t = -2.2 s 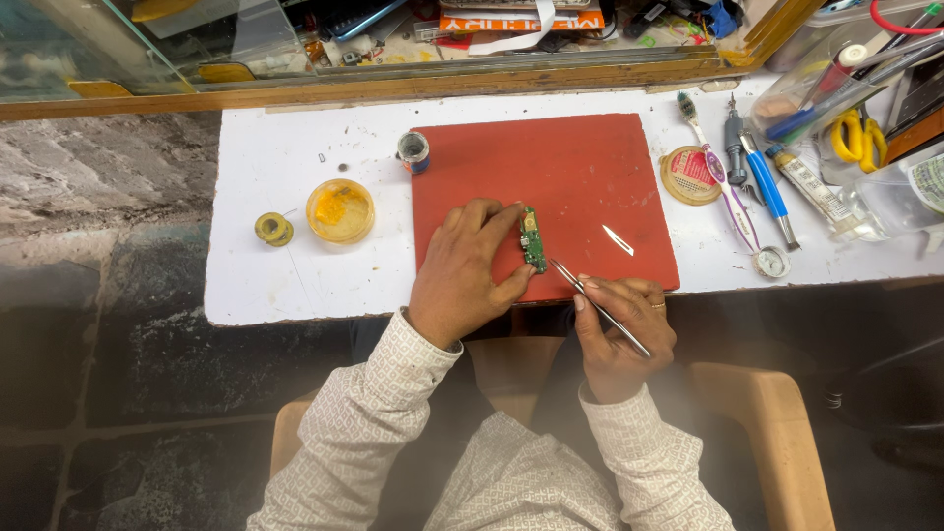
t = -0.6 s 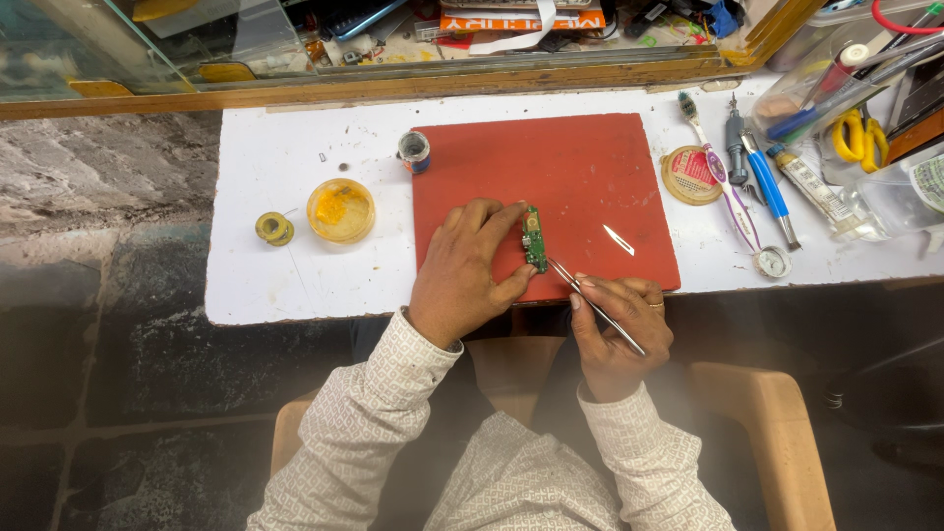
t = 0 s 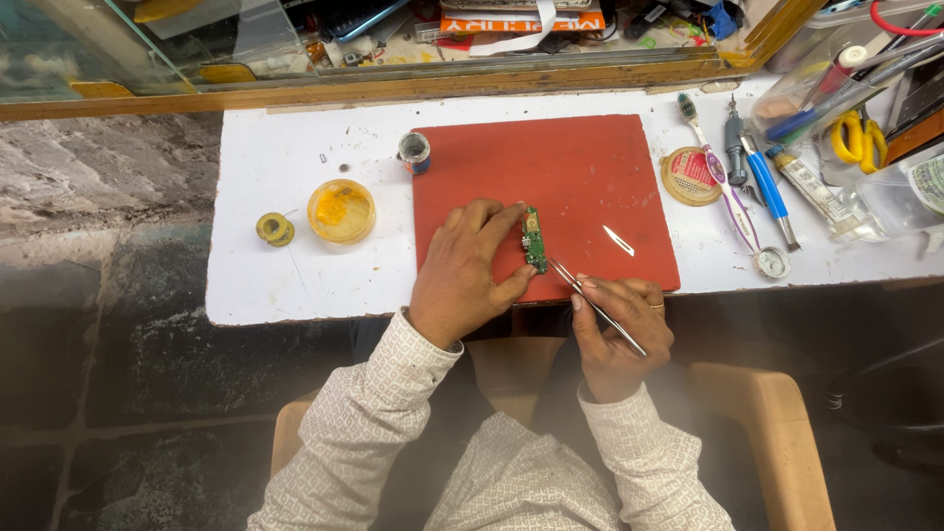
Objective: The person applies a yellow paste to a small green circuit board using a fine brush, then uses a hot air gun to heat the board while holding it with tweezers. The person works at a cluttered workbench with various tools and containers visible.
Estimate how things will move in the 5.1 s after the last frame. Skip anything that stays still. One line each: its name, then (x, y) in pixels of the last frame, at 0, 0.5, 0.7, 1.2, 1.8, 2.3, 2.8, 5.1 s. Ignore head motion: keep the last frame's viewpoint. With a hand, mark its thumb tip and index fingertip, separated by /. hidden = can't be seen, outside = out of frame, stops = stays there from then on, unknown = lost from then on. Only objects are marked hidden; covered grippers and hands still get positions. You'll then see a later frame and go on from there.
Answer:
small green circuit board: (534, 240) (533, 241) (535, 240) (529, 240) (525, 248) (527, 254) (529, 260) (532, 264)
left hand: (530, 274)/(520, 207) (528, 272)/(520, 208) (527, 274)/(524, 205) (528, 271)/(514, 209) (536, 268)/(494, 228) (523, 253)/(493, 235) (516, 258)/(520, 244) (520, 259)/(521, 254)

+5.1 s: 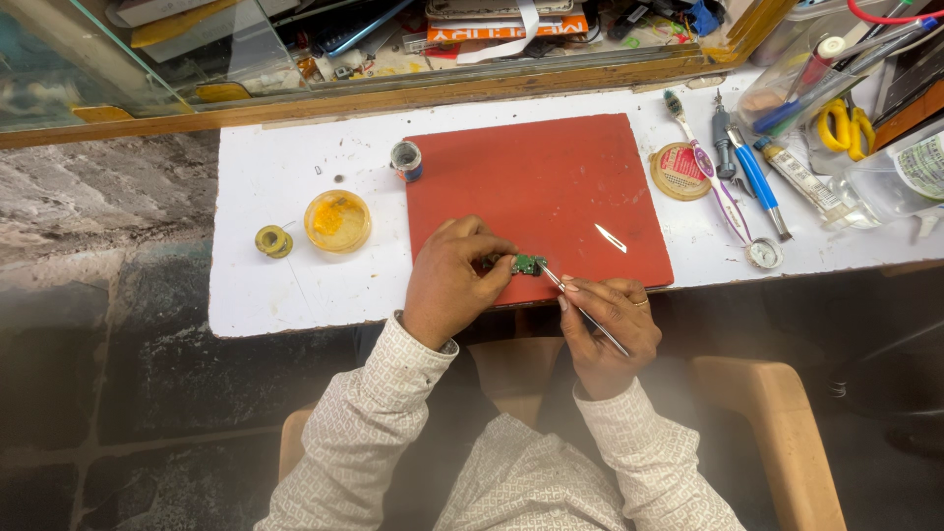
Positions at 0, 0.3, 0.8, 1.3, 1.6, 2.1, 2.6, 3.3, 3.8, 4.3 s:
right hand: (563, 293)/(569, 285) (563, 292)/(568, 285) (562, 292)/(568, 285) (562, 292)/(568, 283) (561, 292)/(568, 283) (567, 295)/(576, 286) (580, 291)/(587, 280) stops

